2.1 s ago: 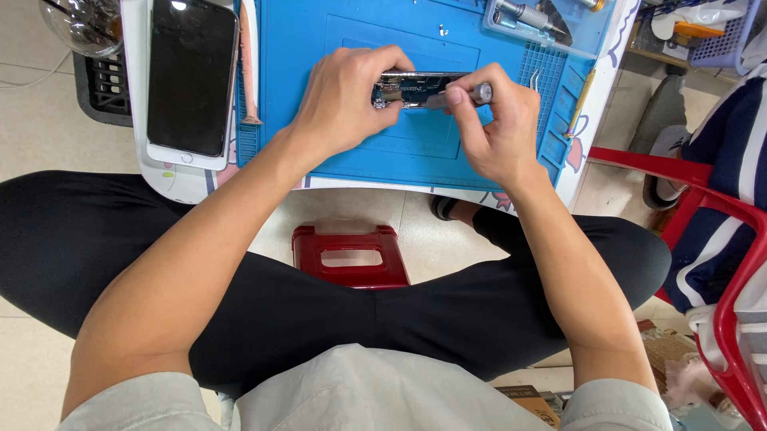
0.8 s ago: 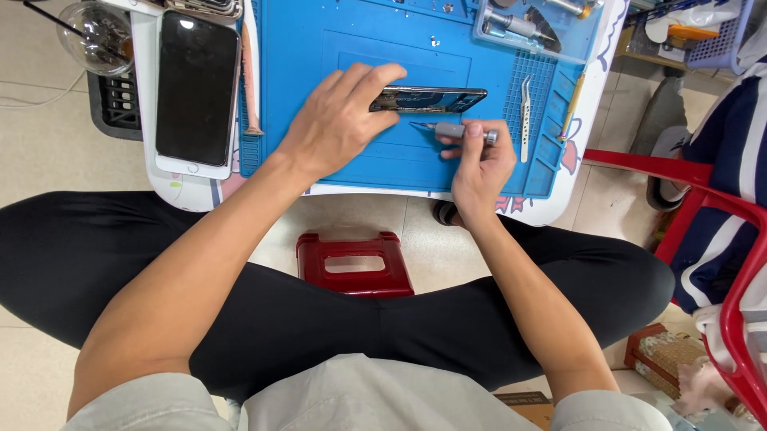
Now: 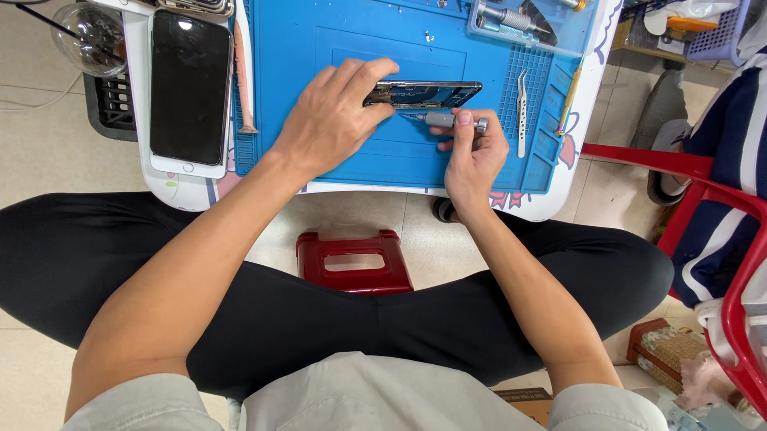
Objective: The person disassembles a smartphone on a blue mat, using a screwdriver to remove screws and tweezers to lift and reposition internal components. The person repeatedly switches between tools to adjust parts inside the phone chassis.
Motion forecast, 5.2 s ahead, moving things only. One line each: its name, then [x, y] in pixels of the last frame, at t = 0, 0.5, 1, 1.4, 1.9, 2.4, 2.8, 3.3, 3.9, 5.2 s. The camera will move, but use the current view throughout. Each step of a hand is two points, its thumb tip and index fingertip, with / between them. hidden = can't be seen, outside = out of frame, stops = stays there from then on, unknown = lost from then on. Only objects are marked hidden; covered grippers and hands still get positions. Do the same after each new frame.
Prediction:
left hand: [384, 102]/[383, 109] [382, 106]/[381, 109] [381, 106]/[383, 106] [379, 106]/[382, 108] [389, 111]/[380, 113] [397, 119]/[387, 119] [394, 114]/[385, 122] stops
right hand: [465, 113]/[454, 118] [470, 113]/[456, 121] [468, 112]/[456, 120] [468, 112]/[457, 118] [471, 112]/[456, 119] [464, 110]/[449, 118] [454, 120]/[455, 132] [445, 116]/[431, 117] [430, 117]/[435, 116] [433, 115]/[435, 115]

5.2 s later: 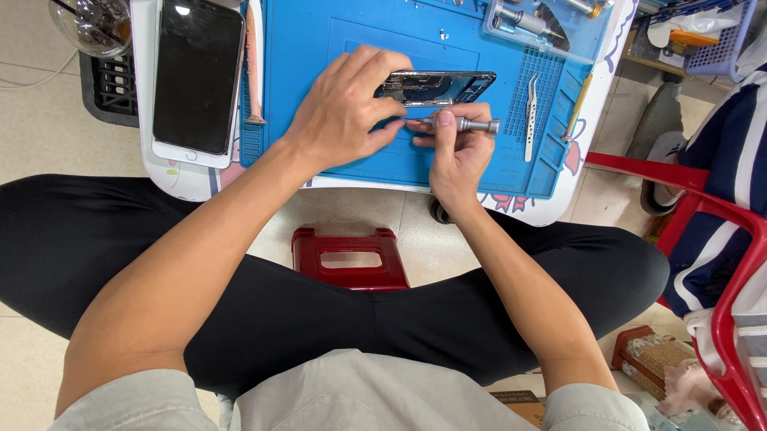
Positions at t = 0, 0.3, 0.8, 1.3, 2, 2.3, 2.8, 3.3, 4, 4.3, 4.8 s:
gray precision screwdriver: [454, 123] [521, 106] [589, 12] [554, 18] stops
curved metal tweezers: [531, 119] [531, 119] [531, 119] [531, 119] [531, 158] [470, 146] [439, 152] [437, 149] [441, 136] stops
left hand: [401, 114]/[392, 113] [404, 121]/[396, 114] [399, 120]/[400, 112] [400, 119]/[420, 91] [390, 100]/[423, 67] [387, 103]/[424, 76] [392, 107]/[422, 76] [394, 106]/[422, 75] [394, 107]/[421, 71] stops
right hand: [446, 114]/[447, 114] [510, 92]/[503, 98] [583, 19]/[593, 1] [585, 25]/[575, 36] [509, 149]/[509, 147] [446, 152]/[450, 160] [414, 138]/[416, 135] [414, 135]/[415, 134] [428, 126]/[428, 126] [426, 121]/[428, 123] [420, 123]/[423, 123]

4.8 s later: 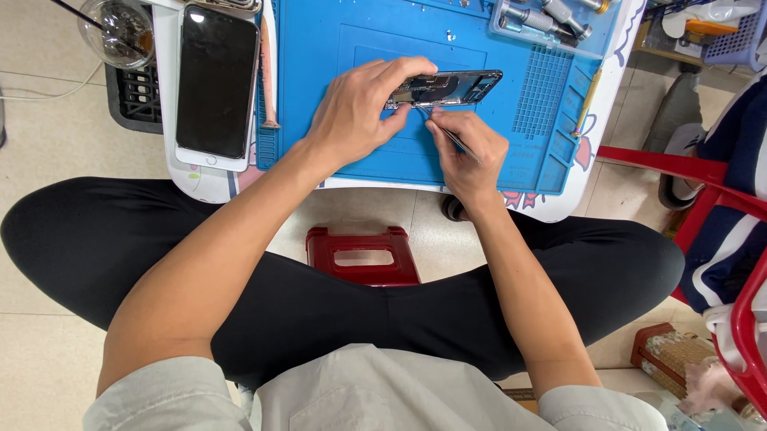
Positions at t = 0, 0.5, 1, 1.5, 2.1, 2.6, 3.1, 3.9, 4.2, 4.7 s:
curved metal tweezers: [452, 135] [452, 137] [453, 135] [453, 132] [462, 129] [463, 138] [461, 140] [460, 144] [461, 144] [469, 121]
left hand: [405, 102]/[430, 69] [405, 103]/[430, 73] [407, 106]/[430, 75] [405, 102]/[433, 81] [408, 94]/[430, 89] [402, 101]/[426, 77] [402, 102]/[426, 78] [404, 100]/[428, 76] [404, 101]/[427, 76] [401, 99]/[424, 84]
right hand: [430, 122]/[432, 122] [430, 121]/[431, 123] [433, 121]/[436, 123] [433, 119]/[434, 119] [437, 113]/[437, 116] [443, 127]/[441, 130] [438, 126]/[436, 126] [439, 130]/[431, 126] [438, 131]/[433, 126] [446, 112]/[441, 110]

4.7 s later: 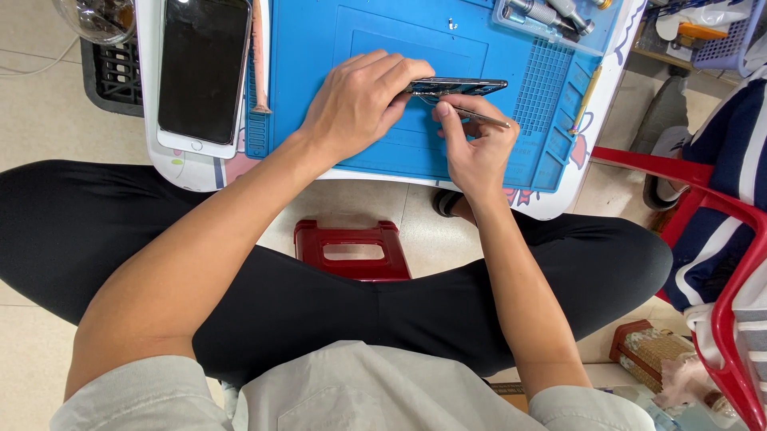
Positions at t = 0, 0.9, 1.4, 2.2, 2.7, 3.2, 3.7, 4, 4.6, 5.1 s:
curved metal tweezers: [469, 114] [460, 149] [456, 166] [450, 171] [445, 177] [471, 123] [466, 118] [466, 118] [484, 130] [574, 134]
right hand: [446, 103]/[441, 102] [431, 145]/[429, 146] [427, 160]/[426, 159] [423, 166]/[415, 161] [418, 168]/[415, 162] [448, 112]/[444, 107] [441, 105]/[436, 105] [441, 105]/[435, 105] [458, 115]/[455, 117] [578, 117]/[561, 96]

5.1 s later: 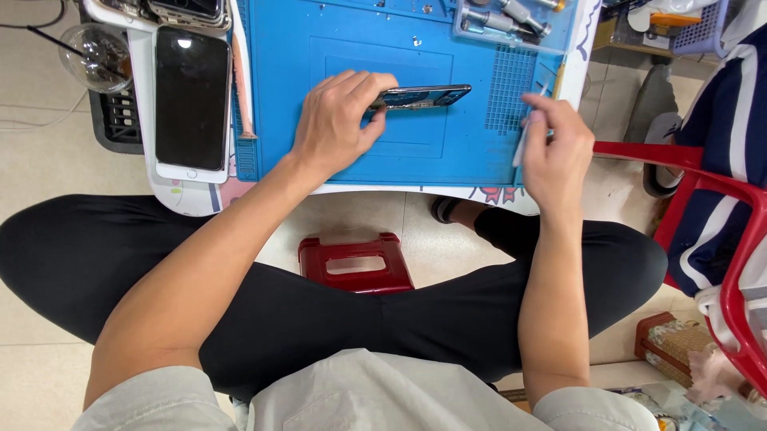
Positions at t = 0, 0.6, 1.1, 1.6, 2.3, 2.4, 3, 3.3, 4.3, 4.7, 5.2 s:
opened black smartphone chassis: [411, 97] [411, 99] [409, 101] [407, 99] [408, 98] [406, 98] [394, 97] [393, 97] stops
gray precision screwdriver: [519, 13] [519, 13] [519, 13] [519, 13] [503, 39] [465, 70] [415, 90] [411, 90] stops
curved metal tweezers: [526, 129] [544, 129] stops
right hand: [541, 114]/[523, 96] [542, 98]/[530, 91] [604, 14]/[578, 21] [542, 9]/[545, 9] [518, 20]/[511, 27] [473, 56]/[470, 60] [408, 84]/[412, 86] stops

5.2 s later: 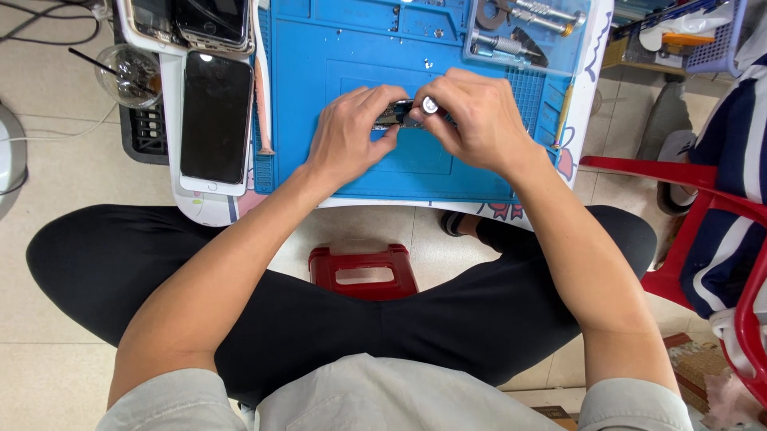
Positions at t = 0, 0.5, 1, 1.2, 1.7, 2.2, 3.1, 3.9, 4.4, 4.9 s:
left hand: [394, 125]/[403, 102] [393, 127]/[406, 98] [392, 128]/[406, 99] [390, 127]/[406, 102] [392, 123]/[400, 93] [395, 126]/[398, 77] [389, 131]/[400, 90] [390, 130]/[400, 90] [389, 130]/[399, 90] [394, 125]/[396, 82]
right hand: [419, 104]/[425, 107] [415, 107]/[425, 113] [415, 107]/[423, 112] [413, 107]/[419, 113] [395, 102]/[410, 106] [406, 104]/[405, 99] [398, 110]/[409, 102] [399, 106]/[399, 104] [404, 106]/[413, 108] [415, 111]/[408, 94]

